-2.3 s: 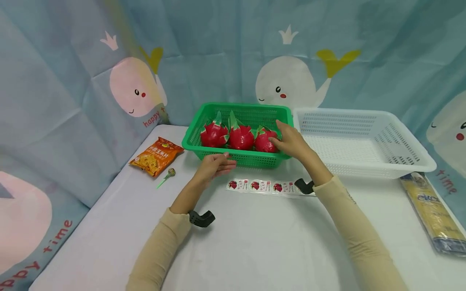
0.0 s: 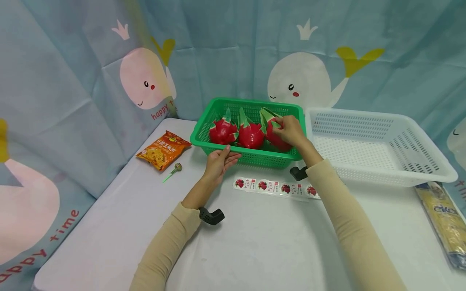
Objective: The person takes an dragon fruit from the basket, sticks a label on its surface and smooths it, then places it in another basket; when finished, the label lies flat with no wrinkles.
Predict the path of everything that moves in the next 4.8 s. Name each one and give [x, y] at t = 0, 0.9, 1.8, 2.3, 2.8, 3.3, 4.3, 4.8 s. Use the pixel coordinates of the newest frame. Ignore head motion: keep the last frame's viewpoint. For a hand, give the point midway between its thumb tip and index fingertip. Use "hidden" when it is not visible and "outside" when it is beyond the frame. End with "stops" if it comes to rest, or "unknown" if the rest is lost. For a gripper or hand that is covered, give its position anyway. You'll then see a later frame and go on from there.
red dragon fruit: [277, 133] [276, 137] [277, 136] [279, 131] [292, 129] [295, 209] [282, 209] [282, 209]
left hand: [226, 148] [226, 148] [226, 148] [226, 148] [226, 147] [226, 146] [226, 146] [231, 159]
right hand: [271, 122] [264, 130] [268, 123] [273, 113] [287, 106] [273, 194] [267, 187] [298, 185]

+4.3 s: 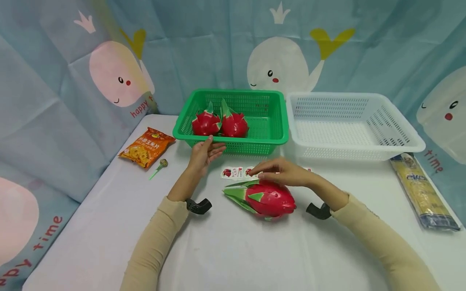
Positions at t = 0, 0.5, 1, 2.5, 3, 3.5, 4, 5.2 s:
white label backing strip: [258, 173] [258, 173] [265, 174] [271, 166] [276, 171] stops
dragon fruit sticker label: [232, 172] [232, 172] [234, 171] [257, 158] [265, 158] [272, 158] [268, 157] [283, 196]
dragon fruit sticker label: [252, 172] [252, 172] [256, 174] [269, 165] [272, 168] [262, 170] stops
left hand: [209, 139] [215, 153] [218, 160] [250, 152] [238, 153] [249, 153] [255, 153] [266, 203]
right hand: [252, 177] [283, 172] [286, 177] [255, 156] [262, 151] [267, 153] [278, 155] [285, 189]

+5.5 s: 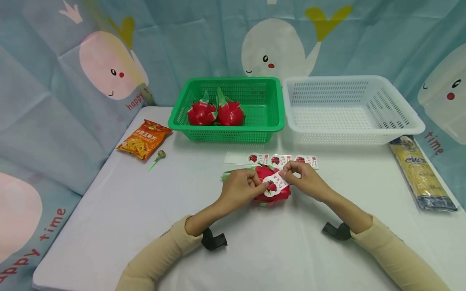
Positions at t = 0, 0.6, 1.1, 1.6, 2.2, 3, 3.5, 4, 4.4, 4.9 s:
red dragon fruit: [267, 184] [264, 186] [264, 186] [263, 186] [263, 186] [255, 188] [302, 148] [353, 104] [371, 115] [366, 119]
dragon fruit sticker label: [275, 184] [268, 186] [266, 187] [265, 187] [265, 187] [259, 186] [308, 148] [360, 107] [372, 119] [367, 121]
left hand: [258, 189] [266, 189] [259, 187] [253, 187] [252, 189] [206, 129] stops
right hand: [278, 178] [273, 188] [273, 191] [275, 189] [278, 191] [245, 182] unknown

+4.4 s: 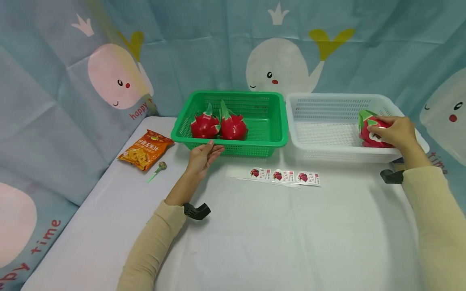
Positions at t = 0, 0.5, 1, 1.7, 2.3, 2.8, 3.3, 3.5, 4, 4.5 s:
red dragon fruit: [233, 127] [233, 127] [233, 127] [229, 125] [246, 116] [272, 168] [260, 206] stops
left hand: [210, 142] [209, 142] [206, 141] [203, 142] [203, 142] [204, 141] [204, 142] [203, 142] [219, 155] [231, 165]
right hand: [373, 118] [367, 124] [297, 101] [227, 119] [243, 108] [272, 160] [257, 203] [265, 185] [287, 179] [293, 182]

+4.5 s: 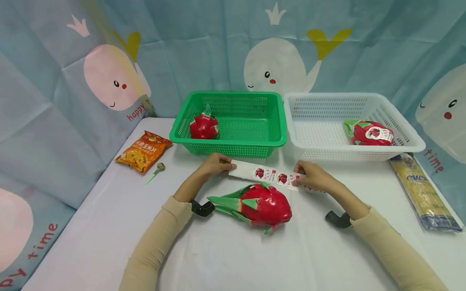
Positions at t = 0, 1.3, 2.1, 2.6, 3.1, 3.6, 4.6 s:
dragon fruit sticker label: [265, 174] [286, 166] [274, 169] [277, 196] [277, 203] stops
left hand: [230, 165] [231, 162] [261, 162] [260, 199] [262, 211] [266, 207] [263, 211]
right hand: [292, 181] [283, 158] [278, 159] [280, 185] [278, 194] [275, 193] [282, 200]

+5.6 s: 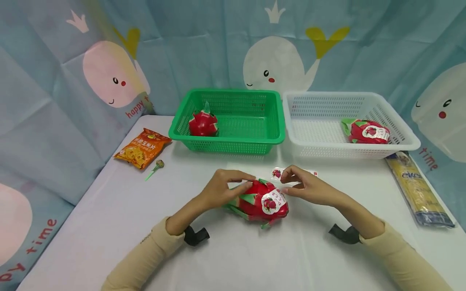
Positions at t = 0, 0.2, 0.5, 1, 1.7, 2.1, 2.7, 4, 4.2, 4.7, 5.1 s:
red dragon fruit: [260, 201] [259, 201] [259, 201] [259, 202] [276, 178] [316, 129] [335, 130] stops
dragon fruit sticker label: [273, 202] [273, 202] [271, 202] [269, 203] [289, 182] [329, 134] [338, 133] stops
left hand: [248, 183] [226, 156] [209, 146] [201, 140] [201, 140] [201, 140] [201, 141] [195, 138] [192, 138] stops
right hand: [278, 188] [269, 184] [249, 195] [242, 201] [266, 167] [316, 111] [336, 115] [247, 110] [223, 113] [196, 114] [197, 116]

